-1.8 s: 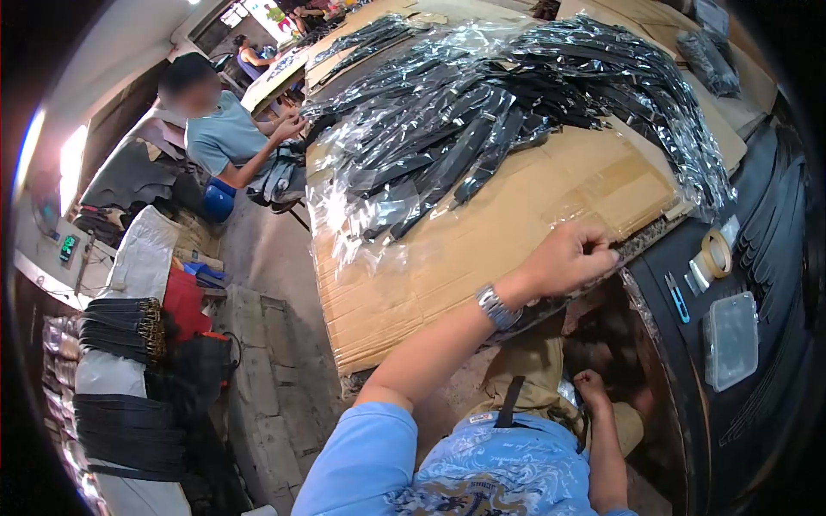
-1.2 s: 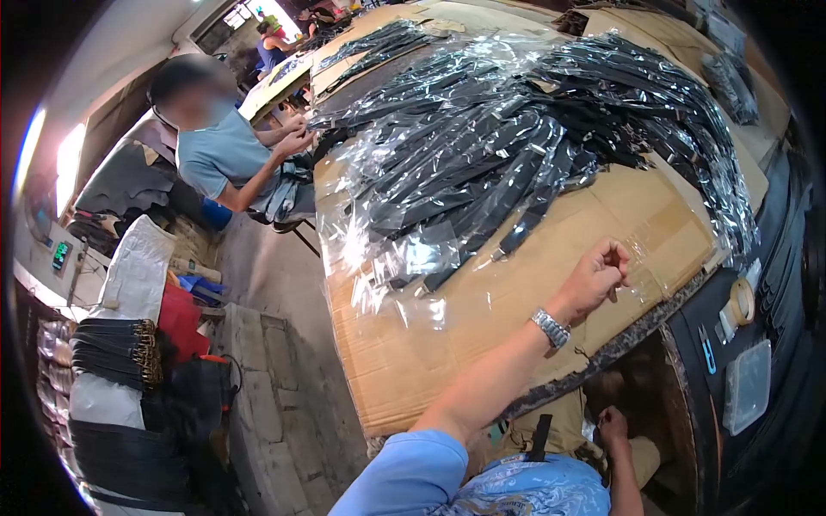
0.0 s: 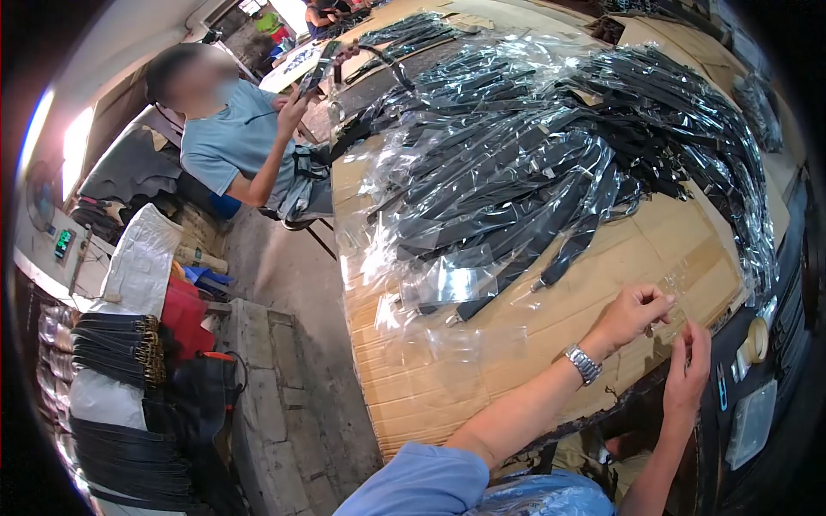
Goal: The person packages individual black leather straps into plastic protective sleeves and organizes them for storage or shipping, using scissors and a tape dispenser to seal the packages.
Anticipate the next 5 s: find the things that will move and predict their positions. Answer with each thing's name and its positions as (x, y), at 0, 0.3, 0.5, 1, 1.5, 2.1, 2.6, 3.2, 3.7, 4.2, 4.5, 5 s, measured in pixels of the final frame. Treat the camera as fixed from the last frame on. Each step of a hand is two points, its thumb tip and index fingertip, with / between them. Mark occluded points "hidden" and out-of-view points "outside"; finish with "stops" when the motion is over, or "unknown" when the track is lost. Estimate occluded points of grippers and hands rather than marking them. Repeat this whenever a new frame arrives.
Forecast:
black Y-shaped suspenders in plastic sleeves: hidden hidden hidden hidden hidden hidden hidden hidden hidden (584, 137) (595, 150) (628, 211)
left hand: (670, 302)/(662, 314) (671, 299)/(670, 311) (670, 298)/(668, 309) (672, 303)/(667, 305) (670, 294)/(667, 283) (667, 284)/(662, 271) (662, 286)/(667, 275) (665, 287)/(668, 282) (666, 287)/(668, 283) (667, 286)/(668, 282) (667, 285)/(667, 278) (604, 234)/(611, 233)
right hand: (685, 340)/(685, 325) (678, 312)/(676, 300) (676, 308)/(674, 306) (675, 309)/(674, 311) (673, 304)/(671, 307) (613, 120)/(616, 110) (559, 96)/(574, 98) (562, 101)/(571, 91) (552, 108)/(564, 109) (568, 116)/(580, 112) (571, 124)/(583, 118) (605, 176)/(615, 176)

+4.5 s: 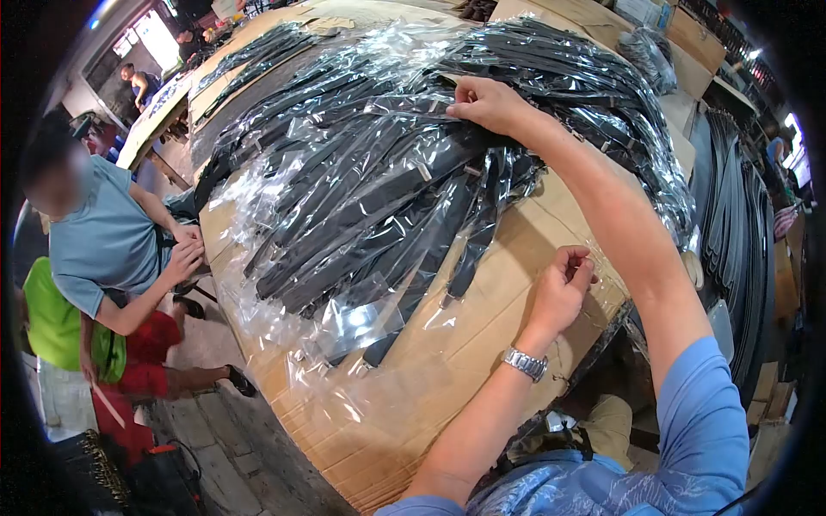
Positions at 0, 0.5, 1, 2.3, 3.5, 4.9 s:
black Y-shaped suspenders in plastic sleeves: (480, 135) (529, 196) (564, 245) (568, 241) (681, 311) (590, 266)
left hand: (590, 260)/(587, 252) (510, 229)/(516, 224) (549, 243)/(550, 242) (562, 252)/(557, 246) (641, 386)/(648, 328) unknown
right hand: (449, 112)/(461, 104) (500, 164)/(510, 162) (569, 239)/(562, 226) (562, 233)/(562, 226) (684, 321)/(683, 305) (592, 278)/(584, 257)

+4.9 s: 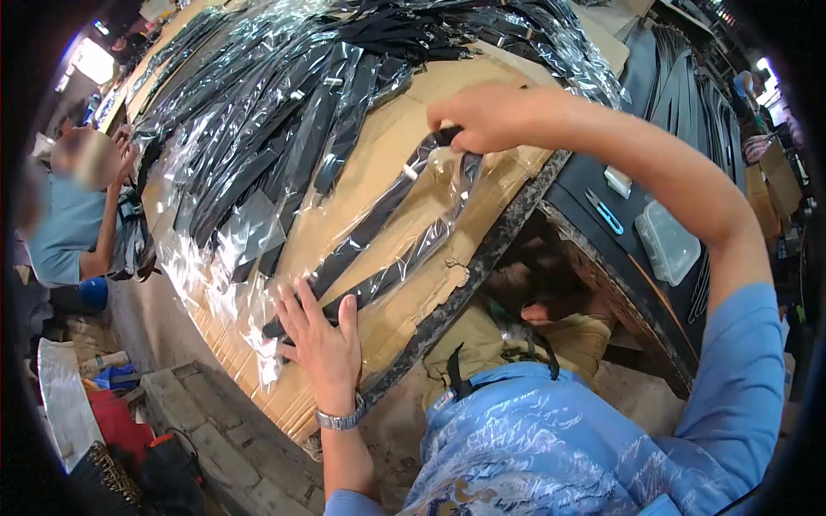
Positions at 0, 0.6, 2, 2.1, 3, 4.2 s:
black Y-shaped suspenders in plastic sleeves: (462, 138) (482, 161) (498, 156) (498, 156) (474, 134) (485, 145)
right hand: (454, 144)/(444, 126) (546, 136)/(543, 114) (535, 172)/(528, 155) (525, 166)/(522, 156) (482, 131)/(482, 126) (489, 138)/(489, 138)

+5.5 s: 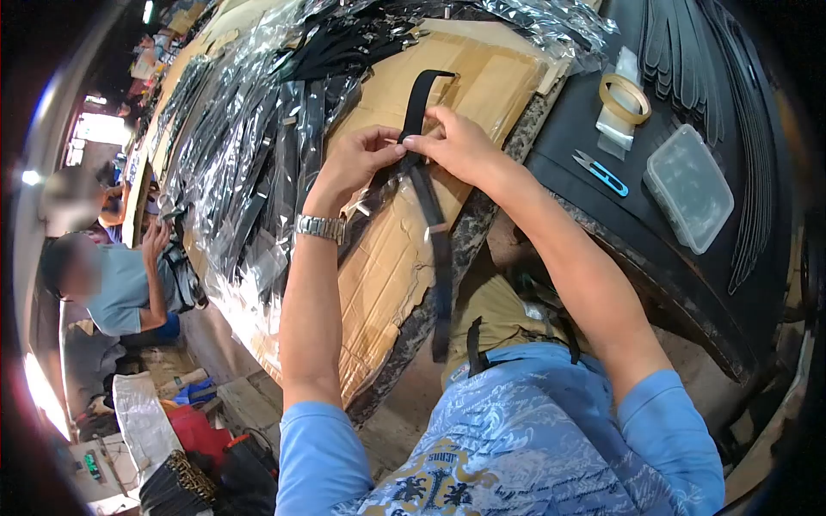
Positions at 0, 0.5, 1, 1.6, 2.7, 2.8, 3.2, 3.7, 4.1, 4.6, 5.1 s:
black Y-shaped suspenders in plastic sleeves: (410, 151) (412, 151) (416, 154) (409, 162) (403, 146) (402, 171) (394, 191) (391, 187) (395, 180) (393, 181) (405, 166)
left hand: (403, 148)/(405, 138) (382, 145)/(365, 128) (479, 291)/(462, 294) (371, 356)/(347, 326) (355, 248)/(328, 222) (346, 270)/(322, 242) (337, 281)/(315, 258) (376, 254)/(359, 235) (368, 246)/(347, 231) (412, 259)/(369, 228) (436, 234)/(392, 204)
right hand: (411, 143)/(423, 118) (419, 173)/(433, 108) (417, 173)/(413, 142) (417, 170)/(415, 139) (442, 90)/(443, 76) (446, 77)/(436, 67) (487, 107)/(465, 86) (428, 177)/(420, 166) (440, 172)/(430, 159) (406, 207)/(386, 175) (424, 184)/(414, 161)

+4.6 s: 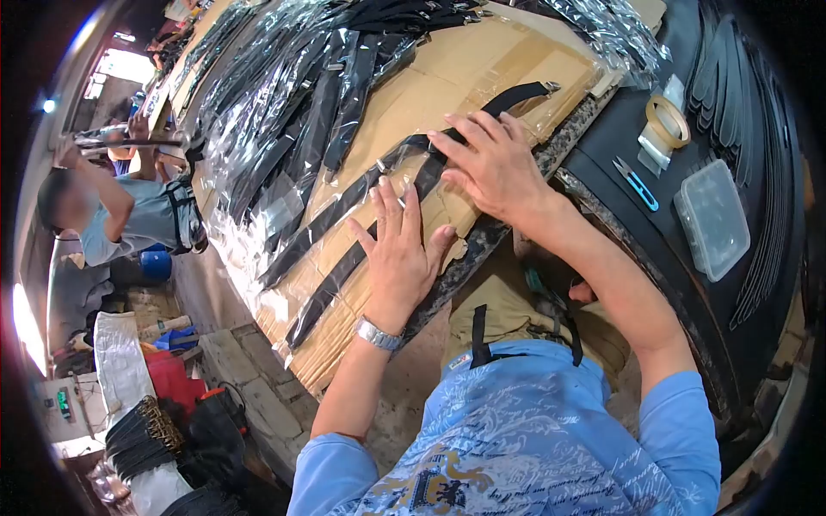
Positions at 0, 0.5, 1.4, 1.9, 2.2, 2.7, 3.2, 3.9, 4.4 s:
black Y-shaped suspenders in plastic sleeves: (438, 144) (453, 132) stops
left hand: (445, 226)/(407, 185) (475, 205)/(436, 166) (367, 263)/(313, 241) (355, 233)/(328, 209) (349, 232)/(325, 211) (450, 162)/(440, 136) (708, 193)/(688, 186) (676, 185)/(672, 171) (658, 160)/(656, 158)
right hand: (451, 172)/(438, 134) (471, 154)/(465, 128) (474, 144)/(466, 117) (505, 137)/(511, 105) (533, 158)/(546, 110) (724, 331)/(740, 315) (744, 280)/(747, 266) (748, 283)/(752, 273) (749, 284)/(752, 272)

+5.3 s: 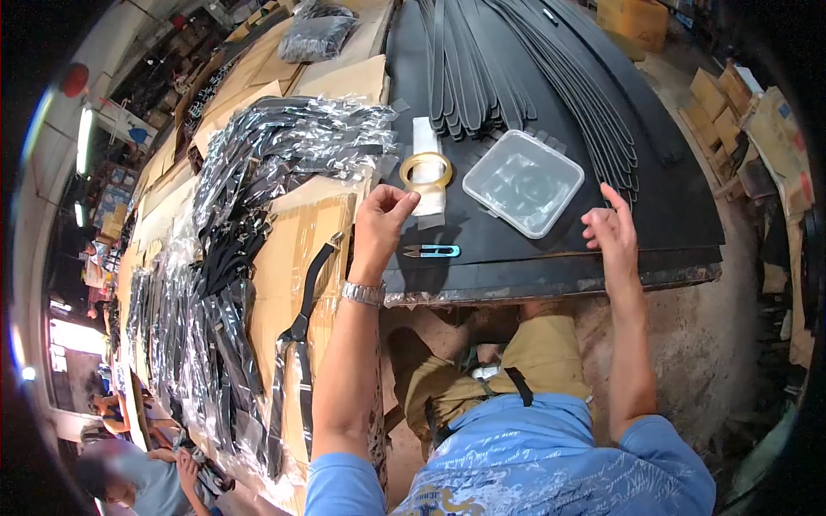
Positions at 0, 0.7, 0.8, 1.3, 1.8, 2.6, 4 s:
small clear plastic sleeve: (427, 181) (441, 230) (446, 238) (454, 258) (465, 255) (447, 267) (440, 273)
left hand: (409, 195)/(406, 202) (442, 282)/(445, 275) (440, 296)/(443, 284) (457, 297)/(459, 300) (461, 308)/(462, 312) (440, 330)/(441, 325) (359, 427)/(368, 400)
right hand: (595, 212)/(600, 188) (464, 254)/(456, 263) (459, 270)/(458, 274) (470, 284)/(468, 285) (471, 301)/(471, 309) (451, 305)/(450, 310) (434, 282)/(435, 277)

